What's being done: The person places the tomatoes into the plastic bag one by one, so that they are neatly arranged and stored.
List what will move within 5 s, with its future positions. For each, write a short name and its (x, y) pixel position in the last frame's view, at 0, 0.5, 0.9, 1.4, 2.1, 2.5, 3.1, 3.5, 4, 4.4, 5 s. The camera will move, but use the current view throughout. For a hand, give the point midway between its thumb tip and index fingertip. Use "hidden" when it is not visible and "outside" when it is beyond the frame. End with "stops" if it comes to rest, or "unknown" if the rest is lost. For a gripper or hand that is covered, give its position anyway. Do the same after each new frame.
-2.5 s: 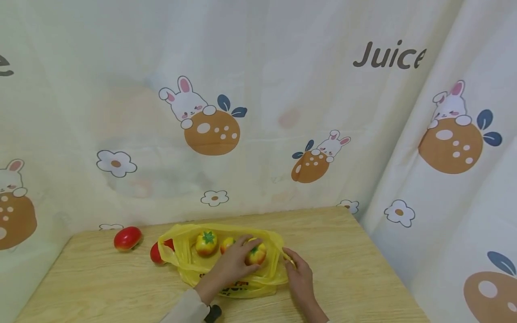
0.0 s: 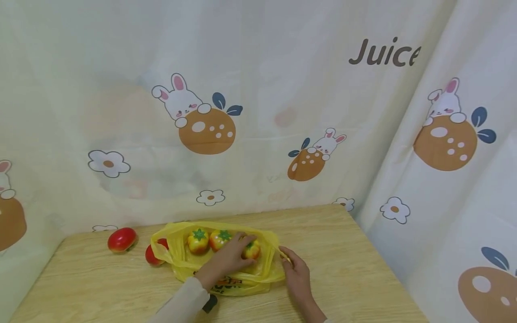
left hand: (265, 245) (265, 242) (265, 240) (263, 239) (256, 242) (217, 232) (156, 234) (139, 235) (141, 236) (139, 236) (145, 234)

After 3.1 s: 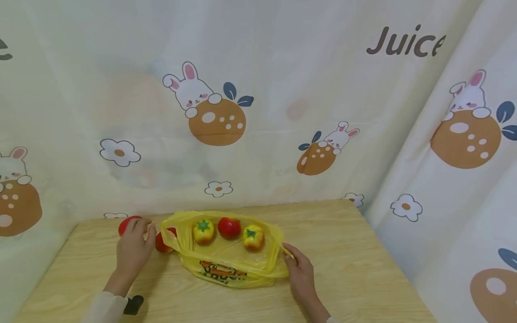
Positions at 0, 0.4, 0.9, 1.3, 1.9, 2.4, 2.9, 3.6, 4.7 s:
red and yellow tomato: (131, 227) (133, 227) (133, 226) (128, 228) (136, 229) (138, 228) (139, 230) (145, 230) (180, 220)
left hand: (165, 223) (149, 224) (151, 225) (149, 225) (155, 223) (151, 222) (152, 223) (161, 222) (193, 215)
right hand: (293, 246) (295, 247) (295, 246) (296, 248) (296, 248) (295, 244) (293, 234) (292, 225) (292, 225)

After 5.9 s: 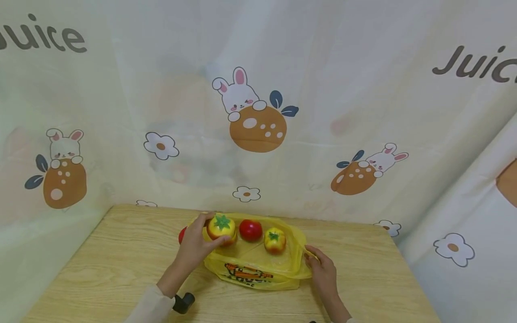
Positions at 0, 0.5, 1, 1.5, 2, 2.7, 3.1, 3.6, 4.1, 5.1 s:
red and yellow tomato: (221, 230) (223, 231) (227, 237) (227, 241) (223, 245) (224, 248) stops
left hand: (232, 224) (236, 226) (242, 235) (241, 239) (237, 242) (234, 246) (237, 244) (195, 218) (202, 229) (195, 225)

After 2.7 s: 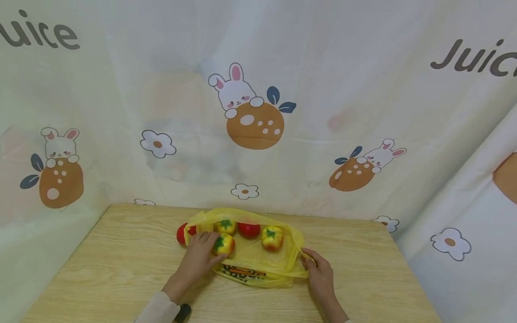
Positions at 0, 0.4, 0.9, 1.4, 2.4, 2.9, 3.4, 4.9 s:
red and yellow tomato: (187, 234) (187, 234) (187, 234) (187, 233) (181, 227) (180, 220) (183, 217) (193, 202)
left hand: (233, 243) (235, 241) (193, 216) (200, 227) (193, 223) (192, 218) (196, 215) (206, 201)

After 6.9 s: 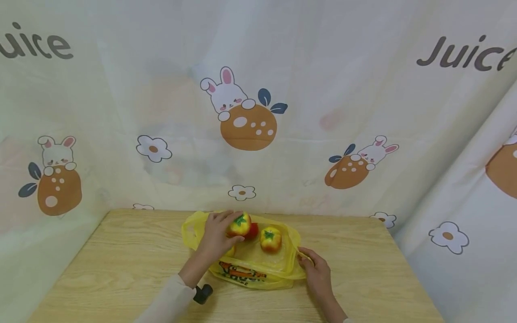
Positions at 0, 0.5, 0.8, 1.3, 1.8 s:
red and yellow tomato: (239, 225) (245, 234) (247, 239) (249, 245) (248, 247)
left hand: (253, 223) (258, 233) (259, 237) (259, 243) (259, 247)

